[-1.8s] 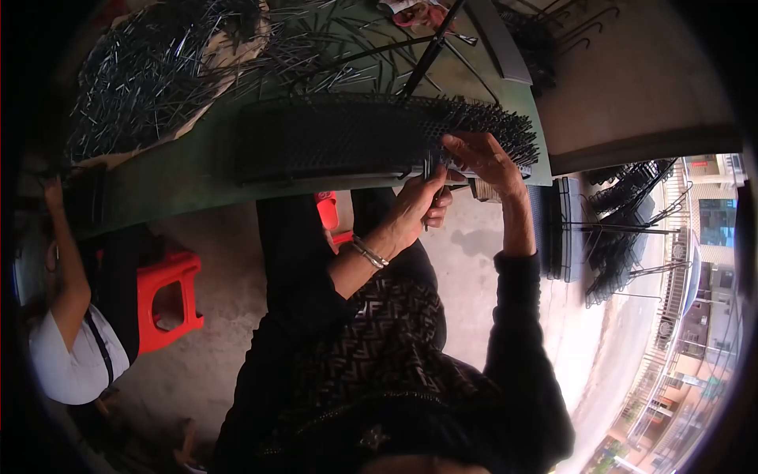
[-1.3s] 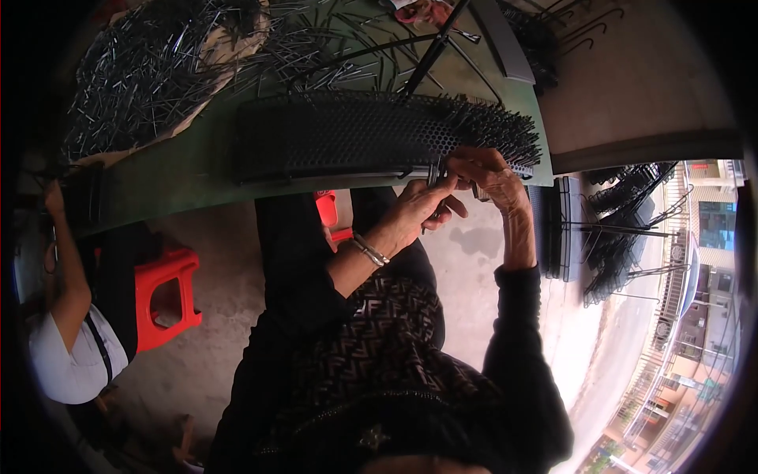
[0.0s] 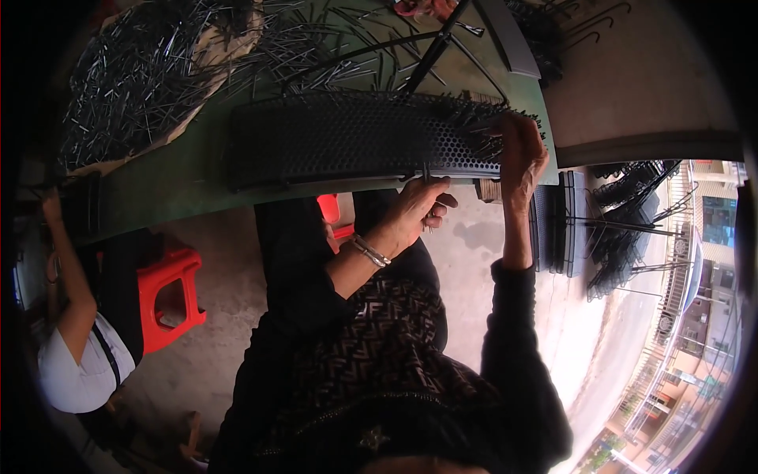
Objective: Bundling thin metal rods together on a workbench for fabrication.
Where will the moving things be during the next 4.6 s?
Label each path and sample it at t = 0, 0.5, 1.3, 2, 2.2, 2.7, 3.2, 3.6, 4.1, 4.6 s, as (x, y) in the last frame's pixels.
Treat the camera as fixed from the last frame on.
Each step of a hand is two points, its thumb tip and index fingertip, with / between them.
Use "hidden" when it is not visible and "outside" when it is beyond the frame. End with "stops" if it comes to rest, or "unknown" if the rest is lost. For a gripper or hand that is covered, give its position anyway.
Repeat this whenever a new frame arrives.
small bunch of thin metal rods: (426, 181) (431, 183) (435, 174) (440, 181) (445, 190) (449, 189) (440, 183) (442, 182) stops
left hand: (446, 176)/(453, 187) (440, 173)/(449, 185) (440, 173)/(453, 181) (449, 175)/(461, 185) (453, 181)/(466, 191) (459, 188)/(469, 199) (447, 180)/(451, 199) (448, 182)/(459, 201) (447, 182)/(461, 201) (450, 184)/(466, 204)
right hand: (507, 124)/(503, 118) (499, 122)/(496, 114) (477, 120)/(475, 115) (454, 165)/(457, 171) (463, 169)/(463, 176) (474, 173)/(469, 172) (512, 139)/(511, 135) (510, 139)/(507, 136) (489, 129)/(487, 129) (487, 143)/(492, 135)

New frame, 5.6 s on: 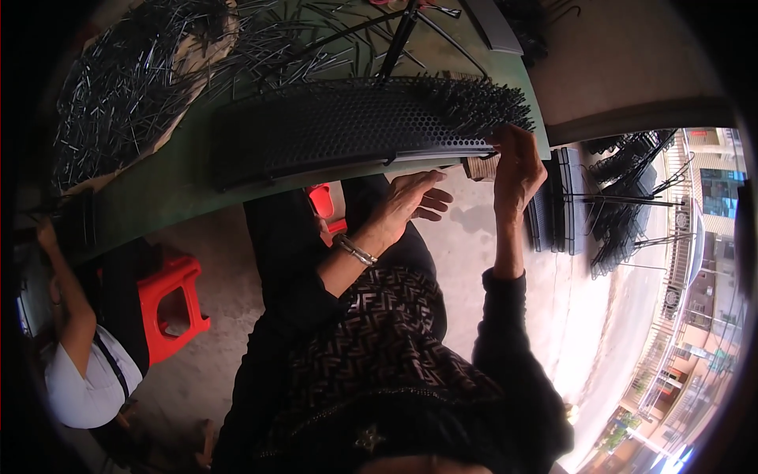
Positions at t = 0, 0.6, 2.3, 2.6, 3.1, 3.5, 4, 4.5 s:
left hand: (435, 170)/(445, 179) (409, 168)/(423, 177) (175, 113)/(158, 122) (177, 97)/(159, 113) (163, 124)/(172, 87) (167, 128)/(170, 81) (170, 122)/(178, 83) (173, 112)/(179, 85)
right hand: (507, 132)/(503, 127) (494, 131)/(491, 127) (258, 121)/(253, 113) (255, 131)/(252, 123) (265, 135)/(258, 127) (264, 136)/(254, 129) (266, 137)/(255, 129) (266, 150)/(258, 142)

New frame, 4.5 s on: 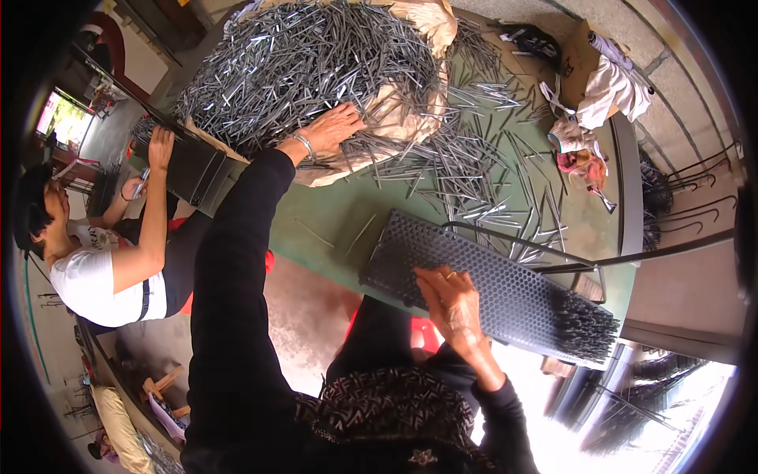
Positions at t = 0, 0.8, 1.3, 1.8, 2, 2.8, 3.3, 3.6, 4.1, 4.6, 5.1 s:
thick bundle of thin metal rods: hidden (421, 81) (422, 109) (398, 123) (391, 154) (379, 160) (338, 150) (357, 184) (356, 190) (359, 192) (360, 185)
left hand: (340, 143)/(360, 123) (434, 105)/(421, 89) (445, 108)/(447, 110) (399, 150)/(389, 136) (401, 168)/(391, 148) (378, 128)/(390, 134) (355, 142)/(358, 138) (373, 185)/(365, 176) (371, 191)/(364, 176) (374, 193)/(369, 185) (376, 187)/(369, 178)
right hand: (423, 283)/(421, 272) (435, 183)/(440, 164) (444, 146)/(454, 129) (366, 135)/(411, 102) (369, 147)/(382, 129) (385, 130)/(377, 121) (399, 144)/(409, 130) (383, 157)/(389, 150) (348, 171)/(353, 156) (346, 172)/(350, 167) (379, 165)/(380, 163)

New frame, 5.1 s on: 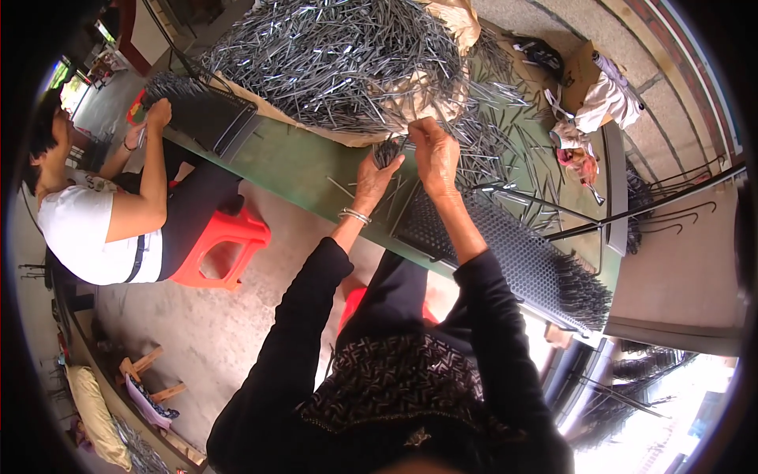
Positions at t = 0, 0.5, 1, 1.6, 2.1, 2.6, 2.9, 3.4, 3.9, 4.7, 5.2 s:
thick bundle of thin metal rods: (387, 153) (382, 161) (408, 139) (526, 294) (520, 314) (517, 320) (514, 318) (514, 313) (514, 311) stops
left hand: (403, 155)/(395, 148) (398, 160)/(390, 151) (398, 111)/(401, 117) (543, 303)/(545, 299) (533, 323)/(531, 325) (530, 331)/(529, 331) (527, 327)/(522, 329) (528, 316)/(526, 320) (528, 316)/(525, 320) (531, 312)/(528, 316) (535, 314)/(532, 316)
right hand: (416, 131)/(416, 130) (385, 139)/(386, 133) (473, 155)/(455, 146) (555, 291)/(543, 288) (546, 313)/(538, 318) (545, 318)/(537, 321) (544, 328)/(539, 327) (582, 308)/(582, 304) (579, 290)/(578, 287) (576, 273)/(576, 270) (571, 285)/(575, 276)

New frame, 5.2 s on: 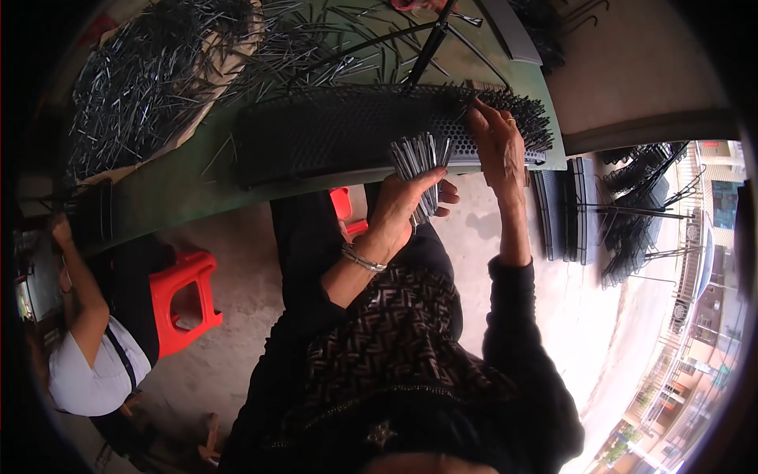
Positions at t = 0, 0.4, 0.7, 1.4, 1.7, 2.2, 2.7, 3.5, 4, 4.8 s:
left hand: (442, 169)/(445, 173) (444, 174)/(451, 176) (446, 175)/(454, 178) (443, 171)/(447, 174) (446, 171)/(450, 174) (443, 175)/(449, 179) (445, 175)/(449, 181) (453, 179)/(456, 182) (450, 183)/(454, 179) (440, 176)/(444, 178)
right hand: (474, 114)/(476, 103) (456, 154)/(449, 158) (460, 154)/(452, 155) (506, 117)/(502, 112) (507, 118)/(504, 113) (505, 120)/(503, 113) (490, 116)/(489, 108) (457, 164)/(462, 171) (466, 168)/(463, 168) (511, 151)/(509, 148)

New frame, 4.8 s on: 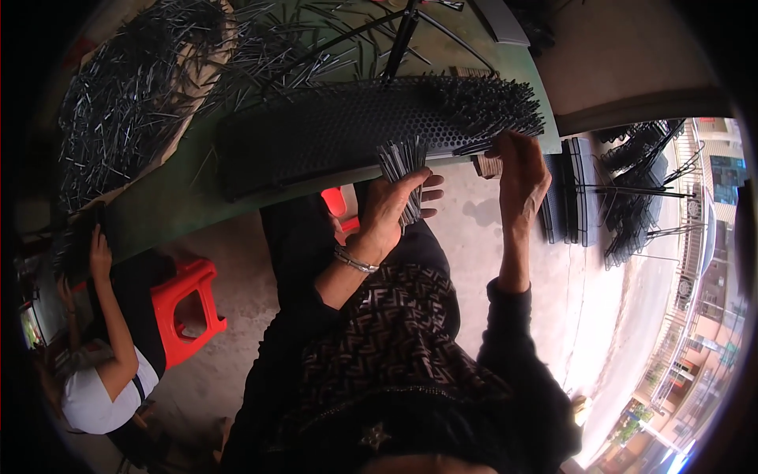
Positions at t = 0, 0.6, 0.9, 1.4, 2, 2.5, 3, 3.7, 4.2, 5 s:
thick bundle of thin metal rods: (405, 177) (412, 180) (412, 180) (412, 184) (420, 194) (419, 189) (411, 187) (402, 177) stops
left hand: (426, 171)/(431, 173) (431, 172)/(440, 175) (432, 172)/(440, 177) (434, 174)/(438, 177) (442, 192)/(446, 192) (446, 190)/(447, 189) (436, 187)/(440, 183) (421, 167)/(430, 167) stops
right hand: (500, 140)/(498, 138) (505, 122)/(504, 116) (502, 125)/(498, 121) (482, 127)/(483, 115) (454, 171)/(449, 172) (460, 170)/(451, 178) (458, 168)/(450, 165) (497, 124)/(494, 117) (490, 131)/(486, 123) (483, 120)/(481, 119)

